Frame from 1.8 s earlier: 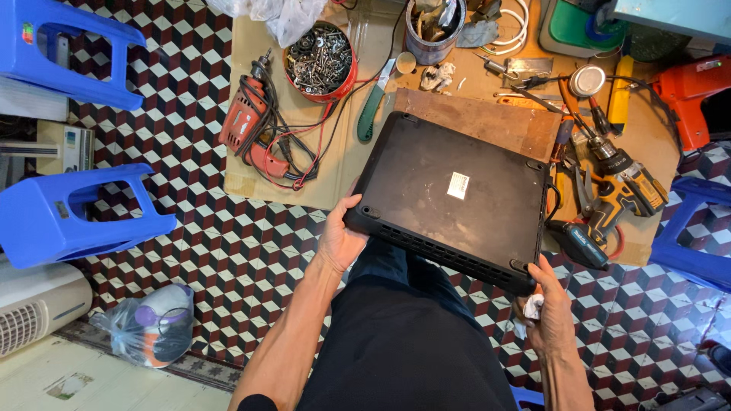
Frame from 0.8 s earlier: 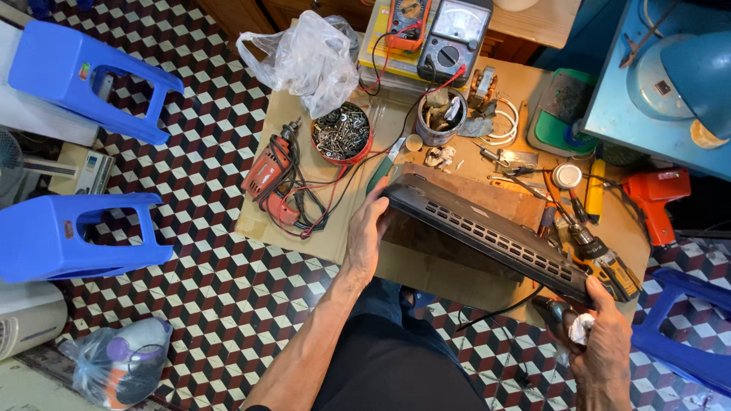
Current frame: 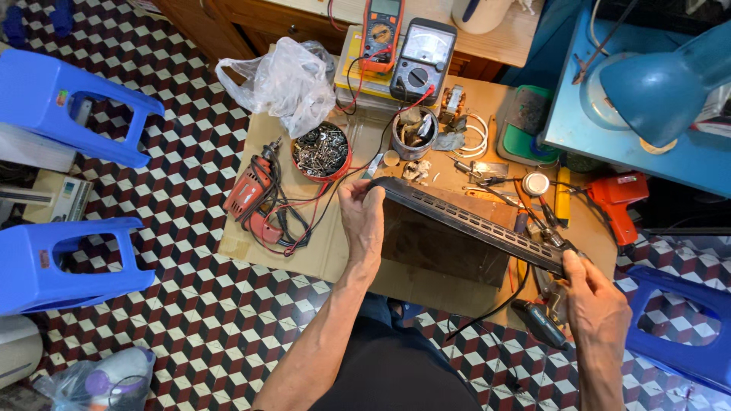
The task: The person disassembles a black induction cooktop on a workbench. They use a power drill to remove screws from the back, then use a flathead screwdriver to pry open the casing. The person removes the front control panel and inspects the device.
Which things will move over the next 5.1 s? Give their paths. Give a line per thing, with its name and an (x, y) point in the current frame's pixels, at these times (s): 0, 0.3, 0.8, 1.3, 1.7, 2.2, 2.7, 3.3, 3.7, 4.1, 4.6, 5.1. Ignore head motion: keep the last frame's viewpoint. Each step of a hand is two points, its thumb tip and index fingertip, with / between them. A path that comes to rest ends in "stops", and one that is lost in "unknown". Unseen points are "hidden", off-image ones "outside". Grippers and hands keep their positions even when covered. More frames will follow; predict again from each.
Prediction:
black induction cooktop: (457, 237) (456, 232) (448, 225) (431, 221) (434, 219) (441, 219) (446, 224) (438, 221) (446, 232) (463, 232) stops
crumpled white tissue: (556, 265) (557, 239) (499, 205) (438, 201) (414, 185) (395, 175) (405, 187) hidden hidden hidden (589, 256) (568, 256)
left hand: (377, 187)/(368, 183) (380, 186)/(370, 182) (378, 189)/(368, 183) (376, 184)/(367, 177) (379, 184)/(372, 174) (380, 183)/(377, 173) (388, 181)/(383, 180) (385, 182)/(380, 183) (383, 183)/(376, 184) (380, 177)/(374, 177) stops
right hand: (570, 257)/(573, 261) (557, 197)/(537, 212) (506, 200)/(503, 179) (447, 208)/(442, 199) (419, 186)/(421, 181) (394, 175)/(401, 170) (402, 189)/(407, 178) (460, 214)/(469, 209) (503, 238)/(512, 230) (575, 238)/(571, 250) (594, 260)/(599, 253) (576, 267)/(572, 259)

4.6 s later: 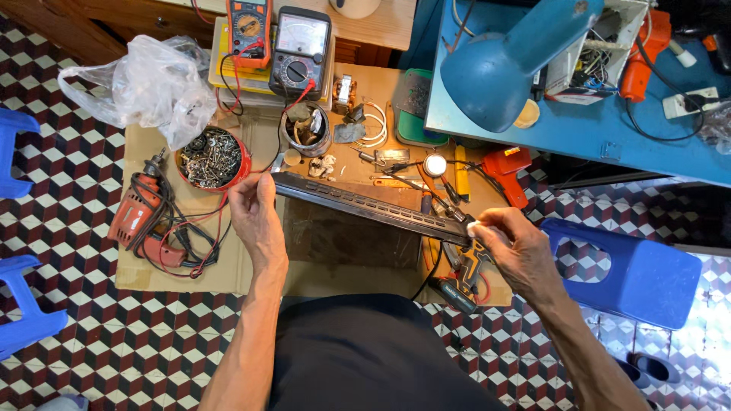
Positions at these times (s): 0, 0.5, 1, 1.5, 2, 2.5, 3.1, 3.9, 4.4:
black induction cooktop: (365, 223) (362, 224) (363, 222) (365, 220) (365, 219) (351, 218) (346, 219) stops
crumpled white tissue: (472, 229) (455, 232) (452, 228) (450, 224) (439, 218) hidden hidden hidden hidden
left hand: (262, 180)/(260, 180) (263, 181)/(261, 180) (264, 180)/(260, 180) (265, 178)/(261, 177) (266, 175)/(260, 174) (269, 175)/(265, 173) (272, 178)/(270, 177) (271, 179)/(272, 176) (270, 173)/(273, 171)
right hand: (476, 233)/(480, 225) (462, 242)/(459, 234) (456, 233)/(454, 227) (456, 230)/(455, 225) (445, 224)/(441, 216) (397, 213)/(404, 205) (378, 211)/(381, 202) (292, 184)/(293, 177) (288, 175)/(290, 168)

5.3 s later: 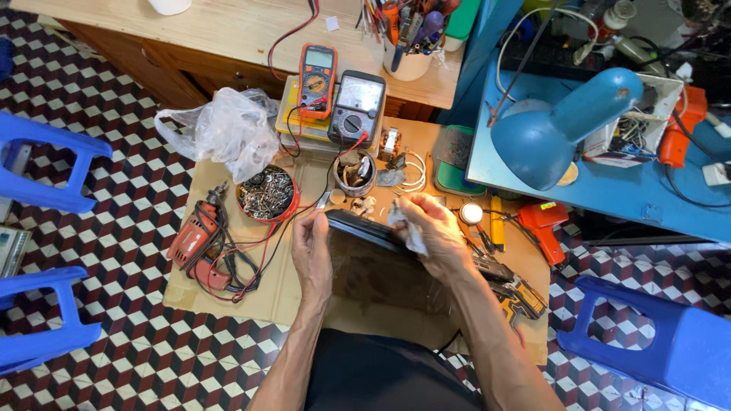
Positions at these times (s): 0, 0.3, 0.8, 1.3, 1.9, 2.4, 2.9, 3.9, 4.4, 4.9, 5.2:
black induction cooktop: (391, 260) (396, 263) (401, 269) (399, 274) (410, 269) (392, 283) (393, 274) (398, 269) (399, 269) (388, 280) (351, 276)
crumpled white tissue: (407, 226) (467, 234) (541, 268) (511, 258) stops
left hand: (318, 217)/(323, 217) (315, 223)/(320, 222) (307, 230)/(308, 230) (303, 238)/(309, 227) (304, 234)/(305, 231) (310, 251)/(317, 266) (321, 253)/(319, 257) (325, 253)/(324, 248) (327, 276)/(321, 278) (324, 282)/(307, 283) (286, 268)/(275, 278)
right hand: (405, 204)/(403, 204) (472, 221)/(465, 215) (546, 260)/(541, 249) (486, 295)/(477, 277) (510, 294)/(499, 283) (476, 259)/(463, 278) (477, 270)/(461, 270) (474, 274)/(464, 275) (476, 306)/(469, 304) (462, 298)/(460, 308) (419, 312)/(413, 311)

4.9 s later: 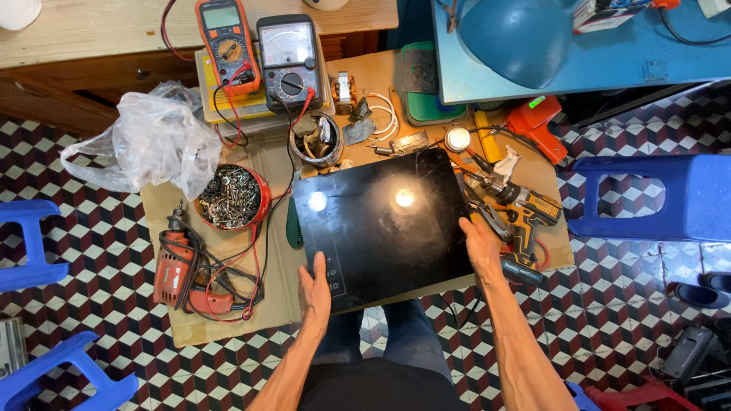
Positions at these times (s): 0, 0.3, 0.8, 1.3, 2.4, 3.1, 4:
black induction cooktop: (384, 231) (344, 240) (356, 229) (403, 206) (448, 255) (461, 268) (440, 272)
left hand: (319, 256)/(303, 263) (270, 259)/(265, 272) (321, 257)/(289, 254) (398, 265)/(369, 232) (484, 184)/(492, 138) (511, 199)/(519, 152) (475, 225)/(473, 156)
right hand: (464, 221)/(465, 231) (426, 250)/(419, 251) (407, 251)/(399, 261) (422, 232)/(415, 215) (499, 205)/(504, 173) (529, 169)/(531, 184) (536, 228)/(513, 236)

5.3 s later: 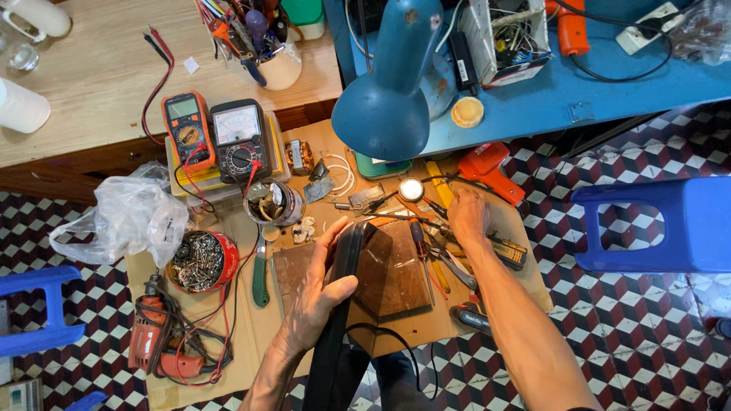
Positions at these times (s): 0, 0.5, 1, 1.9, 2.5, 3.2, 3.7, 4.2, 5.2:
black induction cooktop: (340, 314) (337, 314) (338, 305) (324, 305) (324, 306) (345, 321) (390, 331) (401, 345) (389, 334)
knife with orange handle: (391, 218) (391, 218) (391, 218) (362, 209) (344, 203) (463, 334) outside (300, 357) outside
left hand: (350, 281)/(342, 220) (350, 283)/(341, 224) (349, 283)/(340, 224) (330, 289)/(322, 234) (328, 280)/(322, 224) (361, 261)/(360, 198) (426, 268)/(420, 210) (448, 283)/(441, 215) (432, 256)/(429, 217)
right hand: (452, 194)/(453, 188) (442, 212)/(447, 203) (388, 215)/(383, 209) (382, 219)/(385, 221) (376, 208)/(371, 202) (497, 320)/(495, 295) (455, 348)/(470, 317) (454, 317)/(460, 262) outside

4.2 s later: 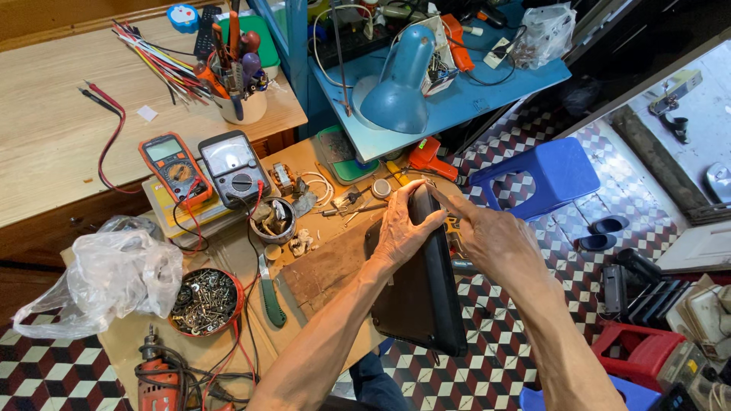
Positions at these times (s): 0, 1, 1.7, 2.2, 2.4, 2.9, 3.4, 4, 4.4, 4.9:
black induction cooktop: (423, 276) (409, 277) (404, 279) (407, 276) (411, 277) (415, 277) (420, 278) (429, 279) stops
knife with orange handle: (443, 203) (490, 281) (460, 407) (473, 407) (472, 403) (473, 402) (479, 403) (495, 396) (502, 388) (494, 373)
left hand: (444, 215)/(420, 181) (426, 205)/(410, 186) (412, 206)/(408, 193) (418, 203)/(413, 190) (422, 203)/(416, 189) (428, 204)/(421, 189) (431, 205)/(423, 190) (436, 205)/(427, 188) (440, 203)/(428, 186) (442, 208)/(430, 187)
right hand: (465, 219)/(453, 193) (502, 305)/(496, 279) outside/(446, 386) outside/(450, 385) (450, 410)/(455, 385) (451, 400)/(448, 381) (459, 403)/(457, 386) (477, 404)/(482, 387) (489, 390)/(490, 405) (481, 374)/(469, 381)

